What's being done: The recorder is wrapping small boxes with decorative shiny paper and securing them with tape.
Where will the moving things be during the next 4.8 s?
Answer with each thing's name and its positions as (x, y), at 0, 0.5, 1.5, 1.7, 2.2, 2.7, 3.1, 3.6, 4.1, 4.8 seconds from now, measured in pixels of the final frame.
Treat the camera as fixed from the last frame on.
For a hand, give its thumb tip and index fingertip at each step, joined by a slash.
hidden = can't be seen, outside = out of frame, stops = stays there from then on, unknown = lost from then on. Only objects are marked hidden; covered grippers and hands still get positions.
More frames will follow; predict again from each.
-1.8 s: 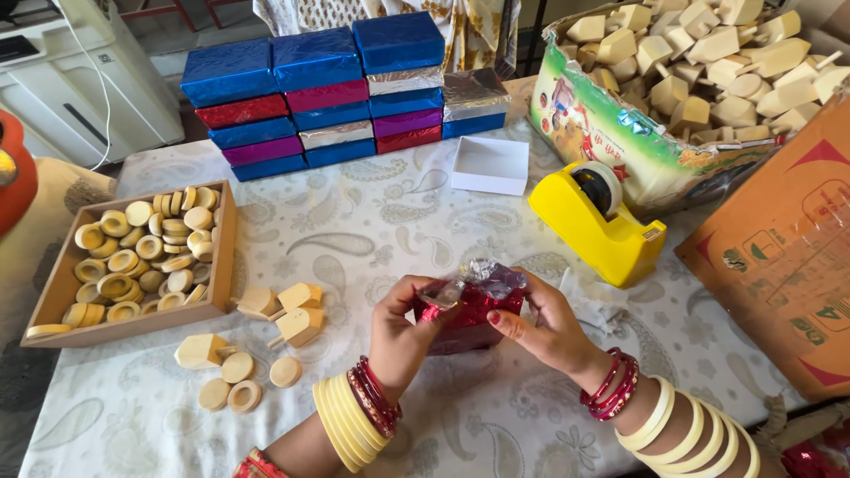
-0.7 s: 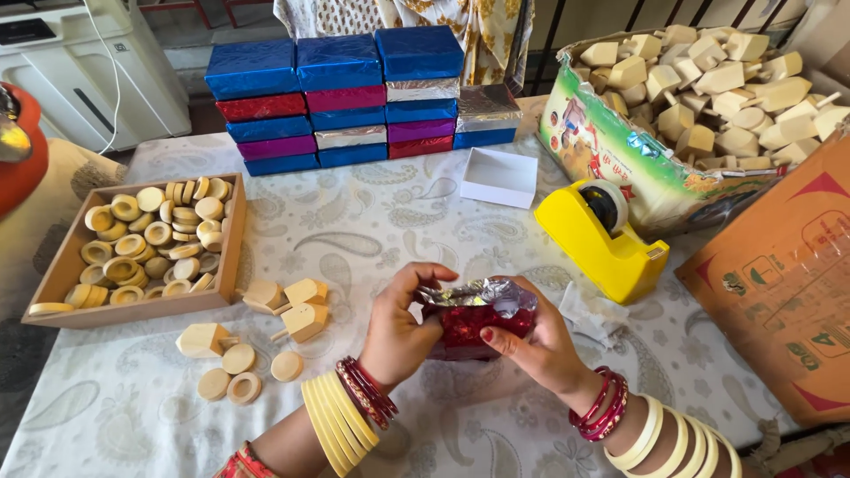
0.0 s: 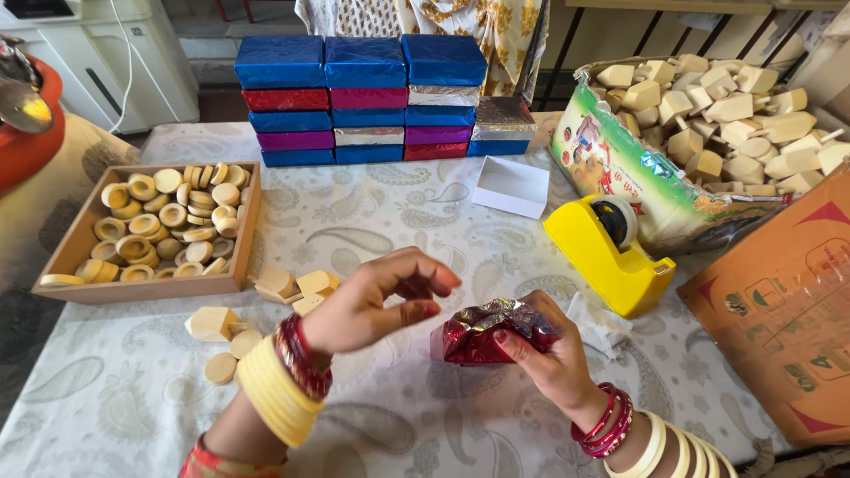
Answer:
red foil-wrapped box: (491, 335) (486, 332) (485, 325) (486, 328) (480, 331) (480, 328) (480, 333) (479, 328) (475, 327) (481, 330)
left hand: (434, 311)/(450, 281) (467, 342)/(484, 309) (451, 327)/(467, 290) (453, 330)/(469, 294) (457, 333)/(467, 299) (466, 324)/(466, 302) (459, 322)/(468, 305) (464, 329)/(473, 296) (475, 344)/(475, 298) (466, 338)/(472, 303)
right hand: (498, 334)/(503, 324) (499, 335)/(503, 322) (612, 321)/(584, 286) (581, 278)/(559, 258) (510, 332)/(487, 300) (500, 334)/(482, 308) (499, 327)/(485, 300) stops

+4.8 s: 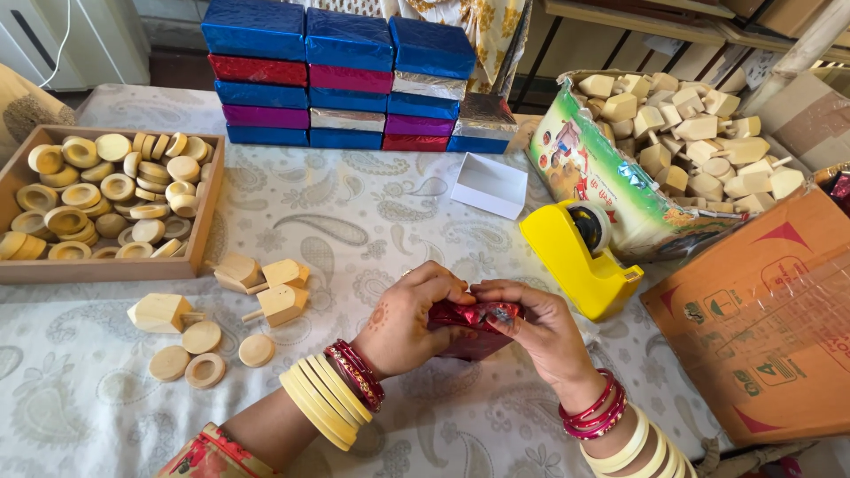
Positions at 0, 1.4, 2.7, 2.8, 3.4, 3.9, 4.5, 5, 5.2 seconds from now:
red foil-wrapped box: (471, 328) (469, 314) (456, 305) (454, 304) (448, 301) (447, 298) (447, 301) (442, 298) (456, 295)
piece of clear tape: hidden hidden hidden hidden (619, 258) (629, 272) (635, 288) (605, 277) (482, 323)
left hand: (457, 335)/(466, 300) (469, 338)/(446, 326) (448, 321)/(433, 283) (446, 321)/(431, 282) (444, 318)/(426, 282) (443, 317)/(424, 280) (439, 318)/(423, 281) (437, 301)/(420, 277) (454, 311)/(429, 282)
right hand: (492, 320)/(480, 298) (504, 339)/(488, 333) (637, 263)/(633, 251) (639, 265)/(626, 262) (626, 263)/(625, 262) (646, 276)/(660, 264) (637, 287)/(662, 276) (608, 279)/(637, 269) (494, 322)/(516, 301)

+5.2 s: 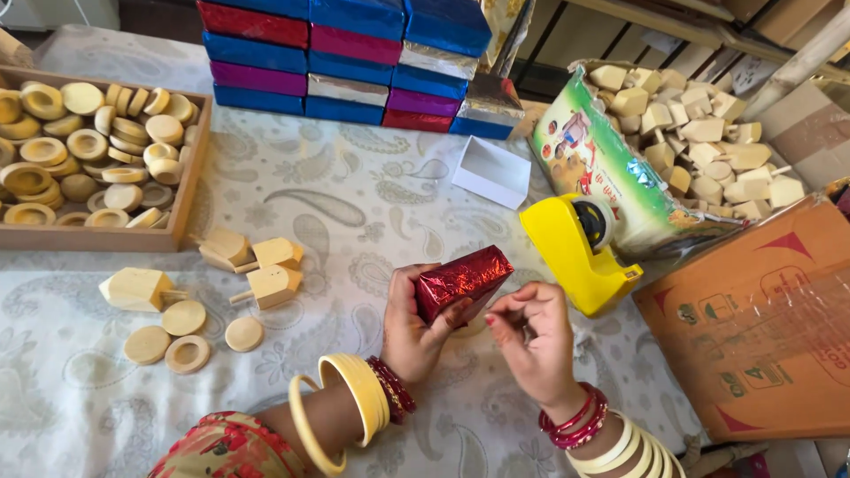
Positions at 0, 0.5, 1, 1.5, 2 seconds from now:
left hand: (459, 302)/(435, 270) (472, 310)/(447, 276) (443, 296)/(424, 251) (396, 272)/(395, 235) (430, 282)/(414, 242)
right hand: (499, 315)/(523, 295) (484, 303)/(514, 271) (486, 310)/(501, 273) (490, 304)/(488, 270) (539, 265)/(504, 244)

